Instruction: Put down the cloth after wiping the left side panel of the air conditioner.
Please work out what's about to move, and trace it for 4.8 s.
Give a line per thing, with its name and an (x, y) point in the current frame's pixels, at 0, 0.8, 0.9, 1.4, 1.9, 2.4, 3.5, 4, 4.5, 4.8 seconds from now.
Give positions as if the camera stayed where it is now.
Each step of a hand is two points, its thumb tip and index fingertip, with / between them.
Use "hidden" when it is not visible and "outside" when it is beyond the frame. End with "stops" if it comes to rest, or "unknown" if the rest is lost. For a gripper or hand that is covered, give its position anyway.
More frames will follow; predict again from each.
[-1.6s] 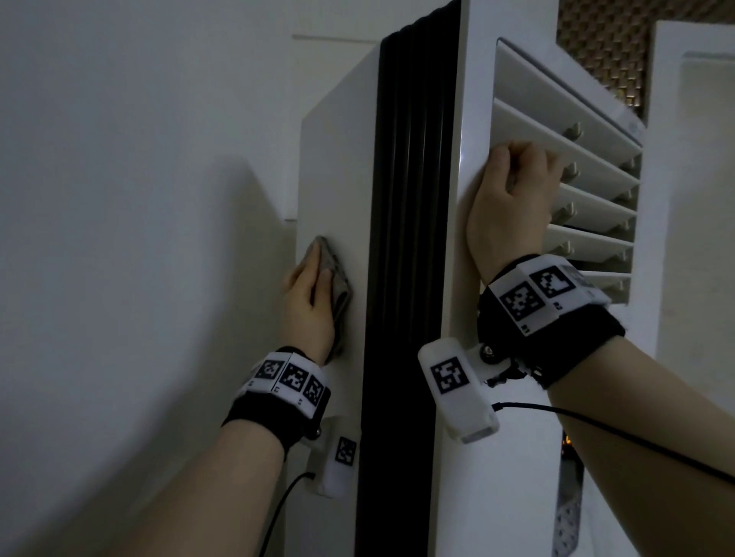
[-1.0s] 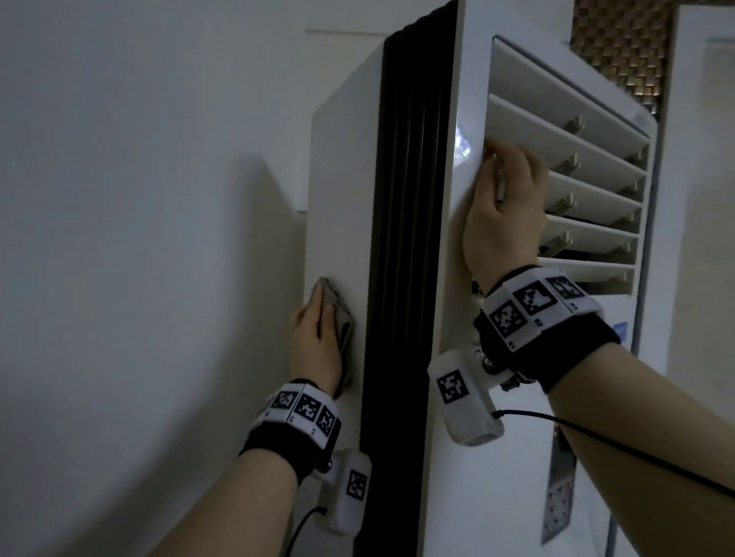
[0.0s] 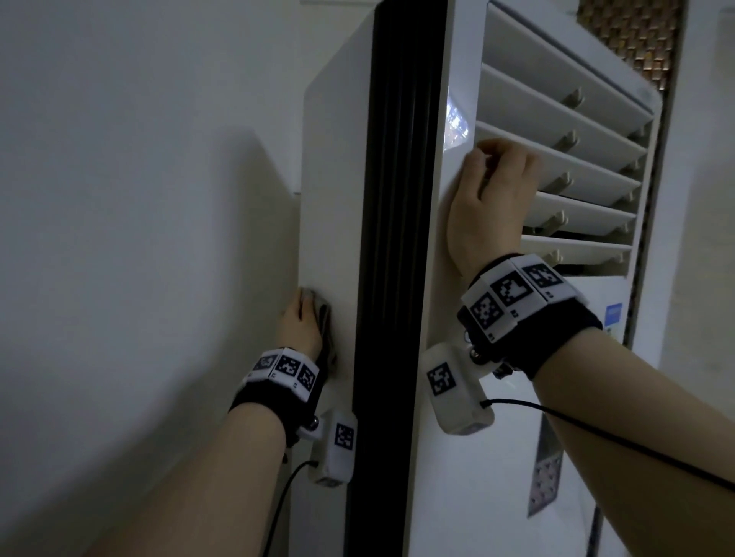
gray cloth: (323, 327) (324, 316) (321, 355) (326, 371) (327, 373) (329, 341) (325, 412) (321, 401) (326, 424) (332, 394)
left hand: (307, 289)/(305, 285) (305, 297)/(301, 290) (302, 327)/(298, 322) (309, 341)/(302, 334) (309, 348)/(302, 340) (311, 322)/(305, 311) (311, 389)/(304, 383) (305, 390)/(302, 390) (317, 407)/(324, 413) (336, 370)/(322, 359)
right hand: (478, 155)/(480, 151) (481, 159)/(476, 167) (480, 161)/(475, 170) (477, 171)/(474, 177) (454, 207)/(470, 193) (453, 223)/(467, 213) (451, 237)/(461, 219) (449, 245)/(457, 224) (450, 245)/(460, 223) (452, 272)/(458, 249)

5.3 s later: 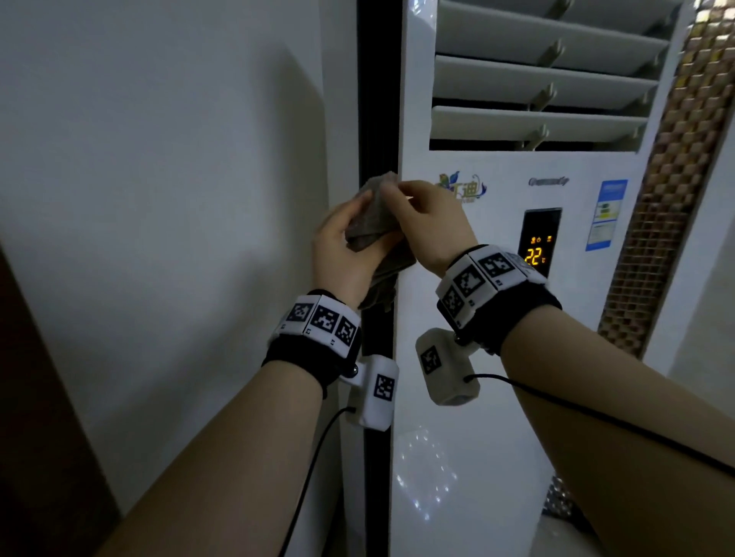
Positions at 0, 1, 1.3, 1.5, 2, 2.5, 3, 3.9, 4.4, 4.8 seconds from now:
gray cloth: (377, 233) (602, 264) (686, 297) (708, 323) (667, 327) (647, 330) (610, 375) (554, 482) (552, 503) (550, 515)
left hand: (398, 232)/(371, 193) (589, 246)/(587, 244) (669, 282)/(652, 276) (681, 307)/(669, 298) (654, 312)/(648, 310) (635, 324)/(633, 330) (601, 370)/(594, 378) (547, 483)/(547, 487) (545, 502)/(546, 510) (543, 514)/(542, 517)
right hand: (384, 182)/(380, 198) (649, 225)/(631, 219) (731, 267)/(712, 263) outside (684, 308)/(692, 308) (659, 316)/(665, 308) (618, 365)/(612, 359) (560, 475)/(557, 470) (558, 495)/(555, 490) (557, 506)/(553, 501)

